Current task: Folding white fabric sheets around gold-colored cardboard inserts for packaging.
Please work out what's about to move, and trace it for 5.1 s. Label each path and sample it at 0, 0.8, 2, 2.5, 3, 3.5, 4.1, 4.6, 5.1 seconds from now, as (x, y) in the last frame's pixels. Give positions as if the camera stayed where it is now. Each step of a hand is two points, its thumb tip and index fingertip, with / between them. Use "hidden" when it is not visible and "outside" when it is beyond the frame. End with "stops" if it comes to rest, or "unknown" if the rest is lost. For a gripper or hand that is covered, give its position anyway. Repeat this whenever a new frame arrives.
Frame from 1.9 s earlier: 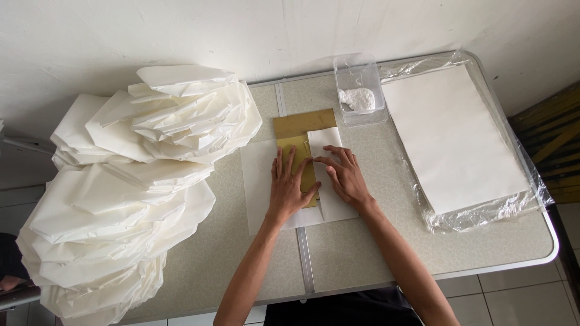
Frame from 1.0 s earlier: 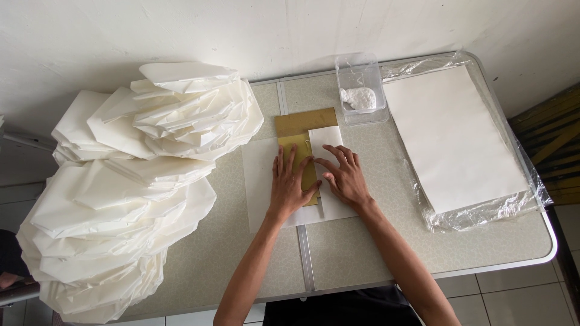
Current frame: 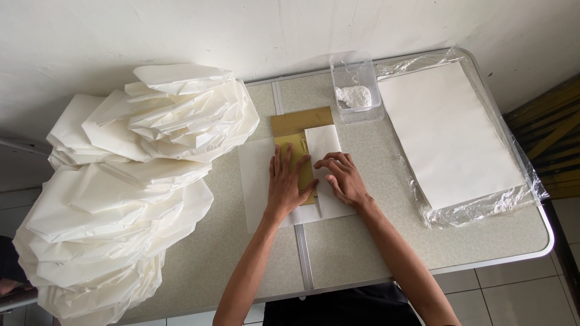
right hand: (326, 178)/(316, 168) (333, 146)/(329, 141) (319, 148)/(311, 141) (322, 146)/(313, 146) (324, 146)/(310, 147) (325, 144)/(311, 146) (329, 144)/(306, 139) (329, 144)/(312, 145) (340, 131)/(329, 127)

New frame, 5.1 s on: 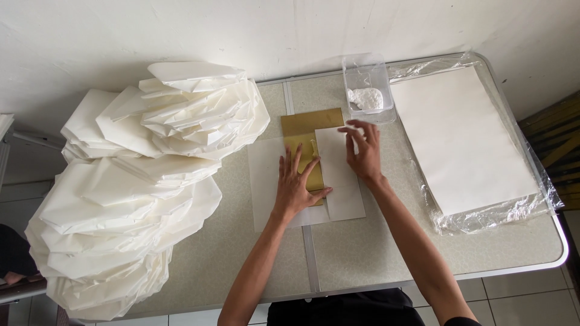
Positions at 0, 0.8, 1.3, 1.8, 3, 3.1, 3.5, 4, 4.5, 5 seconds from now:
left hand: (333, 190)/(320, 159) (318, 173)/(319, 158) (314, 173)/(323, 160) (315, 173)/(324, 165) (315, 173)/(317, 158) (311, 170)/(311, 153) (285, 171)/(265, 159) (291, 179)/(282, 144) (318, 175)/(310, 137) (330, 176)/(320, 151)
right hand: (350, 134)/(339, 129) (355, 129)/(352, 119) (337, 180)/(326, 177) (336, 184)/(322, 181) (332, 161)/(326, 140) (329, 160)/(324, 140) (336, 160)/(330, 146) stops

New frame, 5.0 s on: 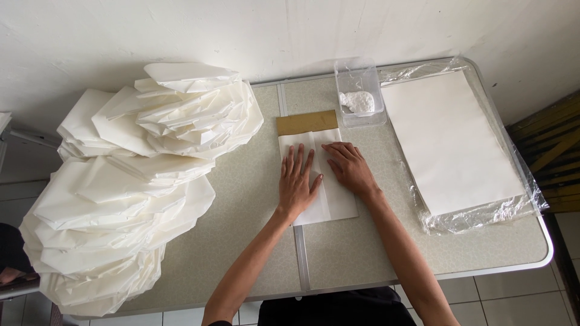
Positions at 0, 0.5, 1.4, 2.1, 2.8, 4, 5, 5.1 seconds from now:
left hand: (322, 176)/(313, 151) (320, 177)/(311, 153) (317, 161)/(313, 139) (317, 155)/(312, 134) (327, 216)/(316, 164) (310, 174)/(310, 165) (304, 190)/(308, 187) (305, 191)/(307, 187)
right hand: (329, 159)/(324, 148) (328, 161)/(323, 148) (328, 160)/(323, 149) (318, 177)/(321, 150) (319, 176)/(321, 151) (319, 174)/(321, 143) (325, 185)/(305, 167) (327, 185)/(310, 166)

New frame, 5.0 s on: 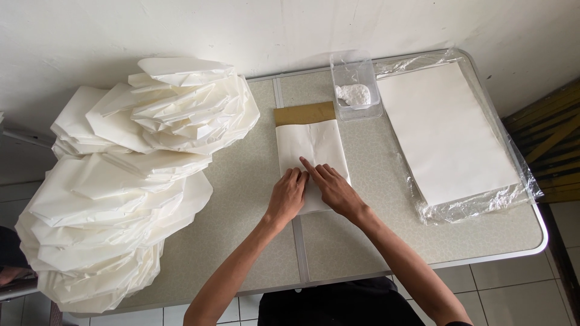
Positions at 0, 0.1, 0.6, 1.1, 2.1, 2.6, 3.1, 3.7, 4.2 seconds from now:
left hand: (302, 185)/(306, 181) (303, 185)/(305, 181) (320, 198)/(303, 185) (325, 198)/(308, 184) (318, 193)/(313, 182) (313, 183)/(315, 169) (317, 181)/(314, 168) (319, 180)/(314, 169) (312, 174)/(314, 169)
right hand: (323, 179)/(303, 161) (325, 179)/(308, 160) (329, 220)/(322, 169) (323, 194)/(323, 158) (324, 203)/(322, 169) (323, 190)/(322, 167) (317, 198)/(321, 161) (317, 219)/(320, 165) (320, 194)/(323, 152)

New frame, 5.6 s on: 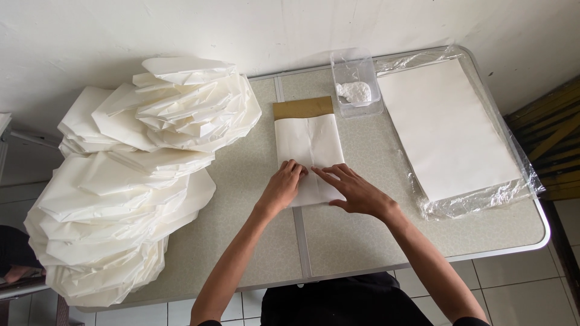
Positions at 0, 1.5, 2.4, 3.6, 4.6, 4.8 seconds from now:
left hand: (302, 174)/(304, 175) (288, 174)/(290, 176) (318, 158)/(318, 156) (319, 156)/(320, 154) (292, 179)/(301, 147) (295, 175)/(301, 141)
right hand: (329, 207)/(312, 169) (335, 192)/(320, 156) (324, 171)/(330, 142) (340, 181)/(331, 154) (340, 173)/(339, 145) (340, 170)/(340, 141)

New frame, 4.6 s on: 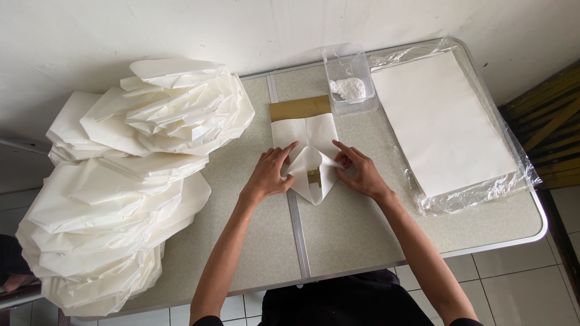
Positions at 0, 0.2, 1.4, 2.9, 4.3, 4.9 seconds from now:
left hand: (288, 179)/(296, 145) (291, 174)/(295, 140) (318, 148)/(297, 120) (316, 149)/(294, 117) (300, 159)/(289, 130) (297, 161)/(296, 153)
right hand: (337, 171)/(335, 142) (336, 168)/(335, 138) (321, 149)/(340, 119) (318, 192)/(323, 150) (294, 140)/(317, 108) (327, 158)/(326, 151)

